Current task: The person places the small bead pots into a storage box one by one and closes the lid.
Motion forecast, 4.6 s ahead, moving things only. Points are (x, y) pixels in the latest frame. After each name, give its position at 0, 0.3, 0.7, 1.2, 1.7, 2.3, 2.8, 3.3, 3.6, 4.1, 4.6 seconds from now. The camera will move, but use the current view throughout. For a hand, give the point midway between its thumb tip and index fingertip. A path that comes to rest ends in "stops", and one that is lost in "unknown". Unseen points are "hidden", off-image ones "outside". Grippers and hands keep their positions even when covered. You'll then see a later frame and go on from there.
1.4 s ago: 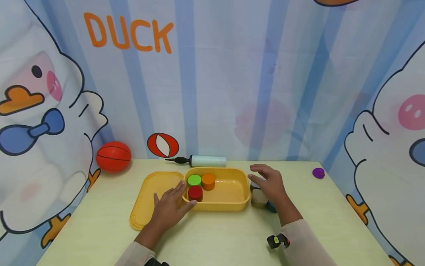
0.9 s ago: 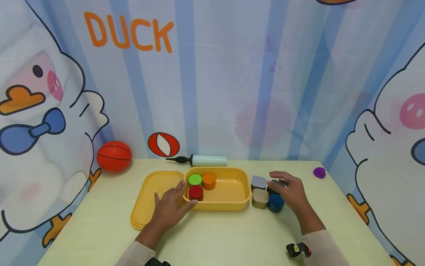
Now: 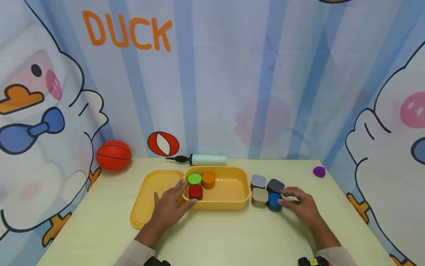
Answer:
round blue bead pot: (275, 202) (275, 202) (275, 201) (275, 202) (275, 202) (278, 200) (276, 188) (264, 181) (253, 177) (236, 177) (224, 178)
right hand: (274, 192) (273, 194) (272, 196) (272, 196) (272, 197) (275, 194) (274, 186) (263, 179) (253, 175) (237, 174) (225, 175)

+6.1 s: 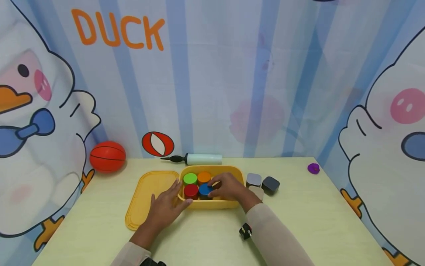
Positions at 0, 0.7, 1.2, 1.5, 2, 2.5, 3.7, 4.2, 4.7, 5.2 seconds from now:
square dark gray bead pot: (270, 185) (270, 185) (270, 185) (270, 185) (270, 185) (270, 185) (270, 186) (269, 182) (268, 174) (253, 167)
right hand: (207, 187) (206, 188) (211, 179) (227, 170) (250, 170) (256, 172) (264, 181) (265, 177) (266, 171) (253, 167)

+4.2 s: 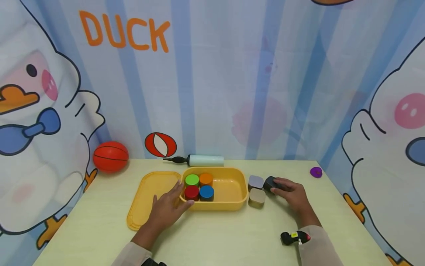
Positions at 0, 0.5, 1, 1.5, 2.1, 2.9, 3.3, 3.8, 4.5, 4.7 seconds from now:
square dark gray bead pot: (272, 185) (271, 176) (256, 169) (240, 166) (230, 171) (224, 177) (223, 179) (221, 181) stops
right hand: (267, 180) (268, 173) (255, 169) (241, 165) (230, 168) (224, 174) (222, 176) (220, 178) stops

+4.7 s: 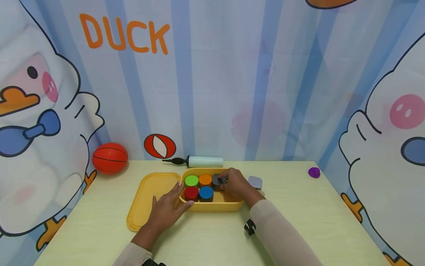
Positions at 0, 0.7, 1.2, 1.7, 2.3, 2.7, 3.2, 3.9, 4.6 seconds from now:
right hand: (218, 179) (227, 170) (241, 171) (251, 176) (256, 177) (256, 177) (256, 179) (254, 180) (258, 175)

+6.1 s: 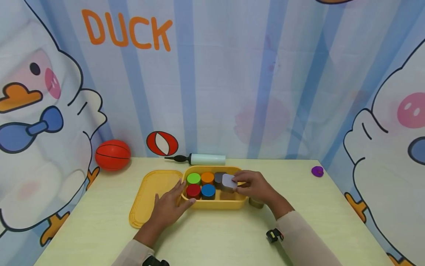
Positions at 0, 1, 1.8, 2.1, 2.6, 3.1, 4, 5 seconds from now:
square lavender bead pot: (229, 183) (223, 191) stops
right hand: (231, 181) (225, 187) (224, 188) (225, 187) (235, 178) (244, 178) (255, 191) (256, 191)

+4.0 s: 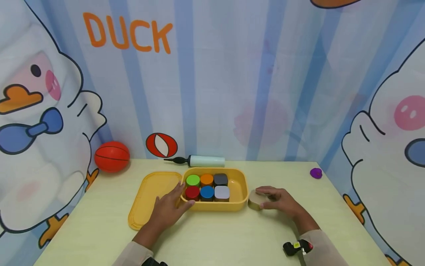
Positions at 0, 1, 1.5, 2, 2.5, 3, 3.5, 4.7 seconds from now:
square beige bead pot: (257, 199) (257, 198) (260, 190) (263, 178) (251, 174) (240, 178) (237, 179) (234, 185)
right hand: (255, 192) (255, 192) (259, 184) (262, 175) (252, 172) (240, 174) (237, 177) (234, 182)

